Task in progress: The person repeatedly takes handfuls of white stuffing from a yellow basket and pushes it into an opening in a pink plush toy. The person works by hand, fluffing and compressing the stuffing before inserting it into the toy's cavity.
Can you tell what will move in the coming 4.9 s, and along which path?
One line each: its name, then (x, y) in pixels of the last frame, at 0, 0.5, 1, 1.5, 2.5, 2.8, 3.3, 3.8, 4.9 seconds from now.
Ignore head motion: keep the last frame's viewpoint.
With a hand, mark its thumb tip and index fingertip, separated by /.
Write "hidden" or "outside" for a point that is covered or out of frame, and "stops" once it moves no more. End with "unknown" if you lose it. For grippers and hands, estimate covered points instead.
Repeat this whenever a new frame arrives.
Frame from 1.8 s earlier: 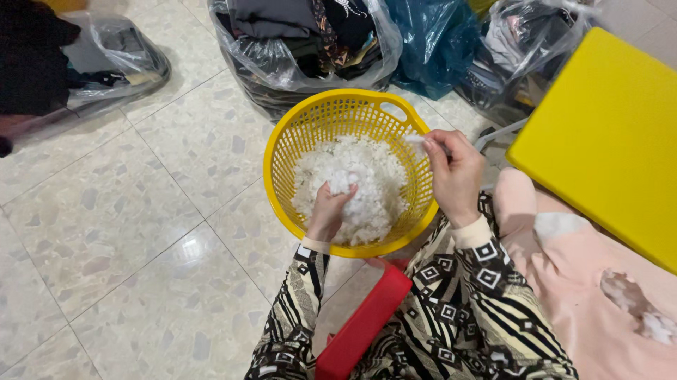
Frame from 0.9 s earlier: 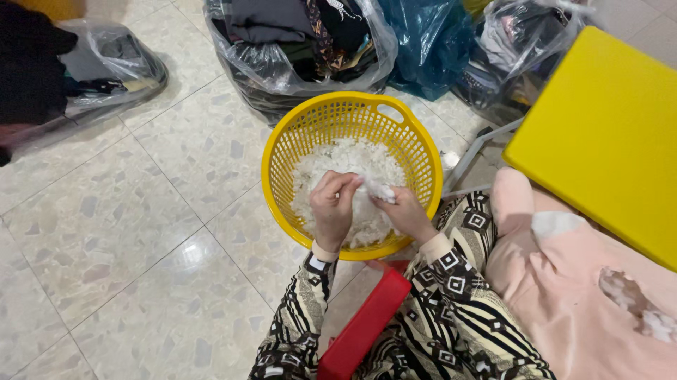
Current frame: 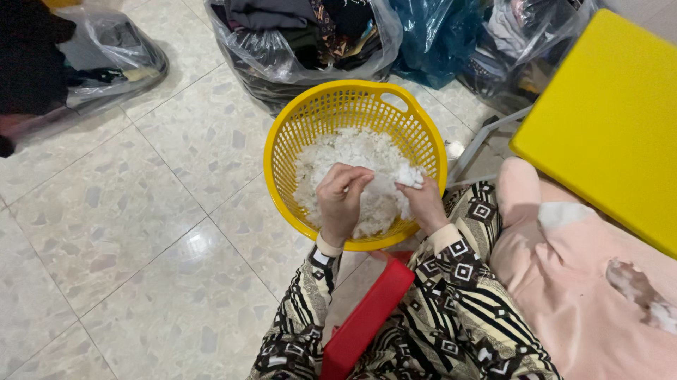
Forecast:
clump of white stuffing: (405, 178) (398, 180) (411, 178) (419, 179) (423, 176) (425, 177) (385, 173) (390, 186) (353, 184)
left hand: (367, 178)/(367, 174) (369, 174)/(368, 171) (362, 166)/(351, 146) (339, 155)/(338, 153) (392, 189)/(393, 185) (360, 173)/(351, 157) (396, 187)/(377, 155) (386, 191)/(392, 182) (365, 190)/(365, 186)
right hand: (397, 186)/(398, 172) (384, 191)/(385, 173) (397, 184)/(398, 172) (404, 181)/(408, 171) (409, 178)/(415, 166) (411, 177)/(413, 169) (419, 172)/(390, 162) (411, 165)/(410, 164) (420, 153)/(422, 148)

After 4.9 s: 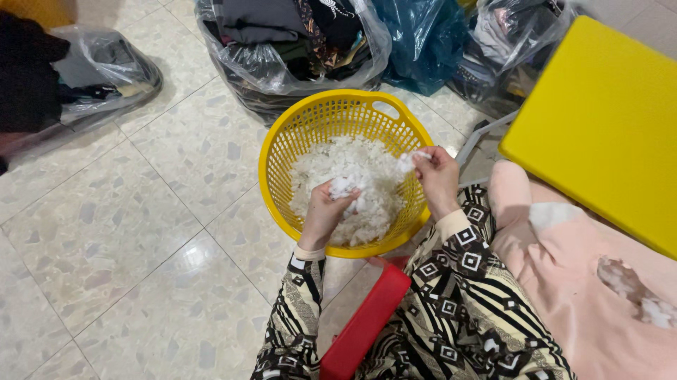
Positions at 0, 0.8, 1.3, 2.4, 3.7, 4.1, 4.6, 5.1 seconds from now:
clump of white stuffing: (346, 188) (349, 185) (375, 191) (376, 194) (388, 195) (368, 175) hidden hidden
left hand: (359, 193)/(358, 190) (356, 183)/(358, 169) (365, 190)/(353, 159) (363, 181)/(362, 178) (355, 180)/(343, 160) (325, 180)/(331, 173) (380, 187)/(372, 152) (636, 292)/(661, 284)
right hand: (411, 155)/(413, 151) (389, 178)/(392, 153) (380, 200)/(376, 185) (377, 202)/(375, 200) (385, 201)/(386, 186) (407, 178)/(405, 168) (443, 238)/(454, 186) outside

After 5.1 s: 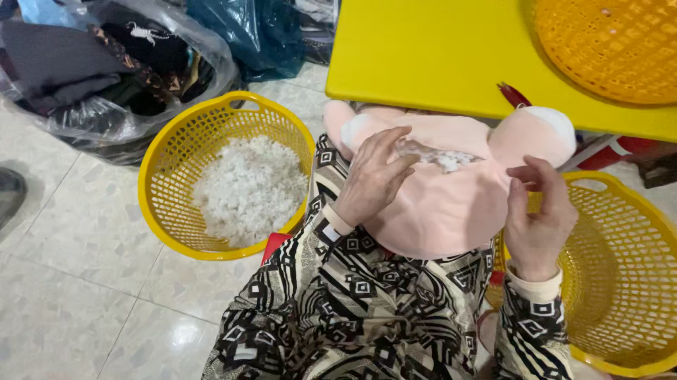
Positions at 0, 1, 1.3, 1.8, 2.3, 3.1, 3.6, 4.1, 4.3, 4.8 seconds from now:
pink plush toy: (442, 185) (434, 178) (432, 175) (432, 178) (431, 180) (439, 180) (440, 180) (447, 181) stops
clump of white stuffing: hidden (424, 149) (424, 149) (399, 155) (443, 149) (498, 144) (561, 106) (597, 90) (563, 93) (414, 109)
left hand: (409, 172)/(415, 158) (410, 128)/(413, 119) (407, 131)/(404, 122) (392, 134)/(390, 129) (385, 123)/(390, 124) (418, 123)/(440, 116) (459, 163)/(462, 119) (483, 172)/(492, 123) (435, 145)/(463, 119) (337, 141)/(394, 145)
right hand: (516, 180)/(528, 161) (435, 157)/(451, 132) (424, 163)/(444, 136) (402, 159)/(403, 143) (471, 146)/(460, 127) (526, 139)/(524, 118) (595, 76)/(610, 76) (642, 58)/(637, 51) (617, 53)/(628, 45) (441, 87)/(462, 65)

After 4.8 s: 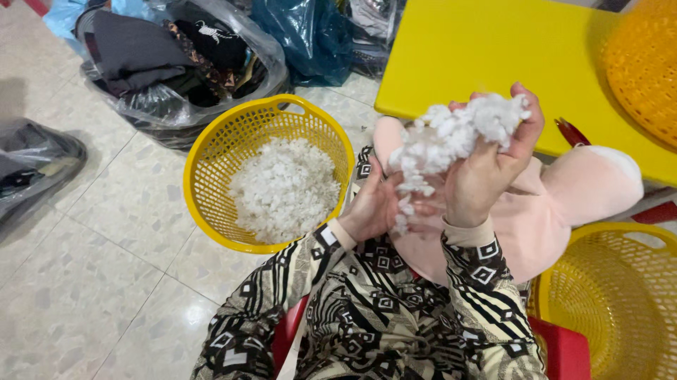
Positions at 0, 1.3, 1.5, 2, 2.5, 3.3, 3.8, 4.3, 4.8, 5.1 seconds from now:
clump of white stuffing: (457, 135) (278, 190) (286, 195) (284, 190) (280, 189) (288, 184) (317, 202) (314, 194) (335, 186) (327, 186)
left hand: (369, 153)/(428, 165) (246, 182)/(237, 169) (228, 182)/(243, 182) (269, 183)/(265, 168) (253, 182)/(258, 167) (279, 182)/(275, 169) (199, 166)/(202, 163) (243, 163)/(219, 149) (252, 176)/(257, 177) (263, 180)/(225, 161)
right hand: (491, 118)/(518, 97) (290, 195)/(271, 179) (293, 198)/(281, 186) (282, 202)/(280, 191) (280, 197)/(284, 190) (286, 184)/(278, 189) (310, 188)/(309, 187) (308, 176)/(302, 174) (334, 169)/(331, 170) (329, 162)/(322, 164)

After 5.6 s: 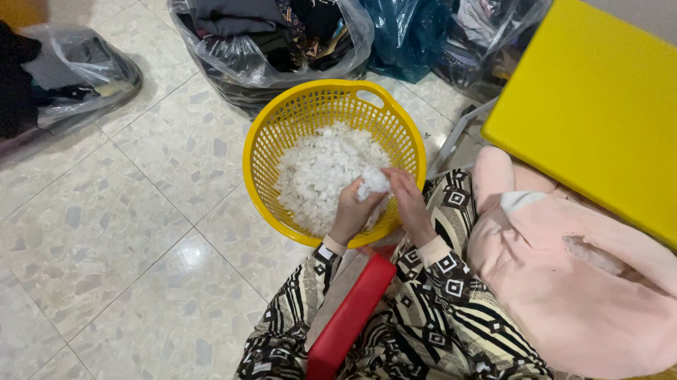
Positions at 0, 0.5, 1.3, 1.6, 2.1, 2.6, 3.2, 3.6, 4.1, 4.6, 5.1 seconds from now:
clump of white stuffing: (372, 184) (356, 195) (353, 186) (347, 194) (348, 191) (382, 190) (380, 200) (371, 196) (379, 191) (397, 164) hidden
left hand: (382, 192)/(380, 181) (361, 198)/(358, 189) (359, 202)/(352, 169) (353, 195)/(354, 179) (329, 176)/(340, 174) (322, 152)/(291, 129) (327, 164)/(325, 161) (361, 191)/(363, 183) (351, 179)/(338, 150) (309, 167)/(309, 165) (429, 189)/(430, 164)
right hand: (394, 178)/(383, 171) (422, 156)/(421, 152) (361, 192)/(358, 177) (400, 144)/(401, 138) (355, 200)/(348, 186) (374, 201)/(376, 189) (377, 203)/(377, 197) (370, 208)/(368, 203) (387, 196)/(382, 184) (406, 164)/(405, 154) (498, 255)/(509, 226)

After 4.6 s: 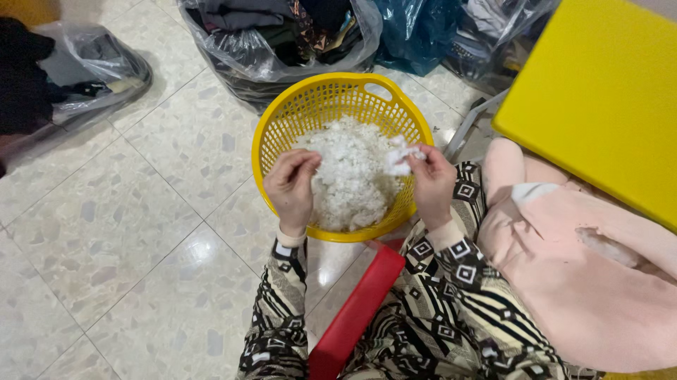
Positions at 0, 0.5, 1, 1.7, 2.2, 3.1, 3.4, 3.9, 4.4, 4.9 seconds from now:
pink plush toy: (584, 268) (584, 268) (588, 261) (577, 257) (569, 259) (592, 267) (644, 288) stops
clump of white stuffing: hidden hidden (658, 269) (658, 269) (658, 269) (660, 278) outside (663, 265) outside (515, 223)
left hand: (312, 163)/(312, 161) (434, 183)/(435, 157) (571, 237)/(586, 213) (525, 277)/(535, 198) (532, 278)/(549, 202) (575, 240)/(586, 237) (581, 246)/(589, 240) (581, 252)/(624, 232) (617, 186)/outside (479, 186)/(493, 162)
right hand: (410, 158)/(408, 148) (505, 248)/(515, 219) (659, 276)/(654, 255) (601, 233)/(601, 221) (584, 213)/(581, 220) (621, 219)/(614, 215) (614, 277)/(665, 247) (645, 258)/(651, 245) outside (498, 212)/(495, 190)

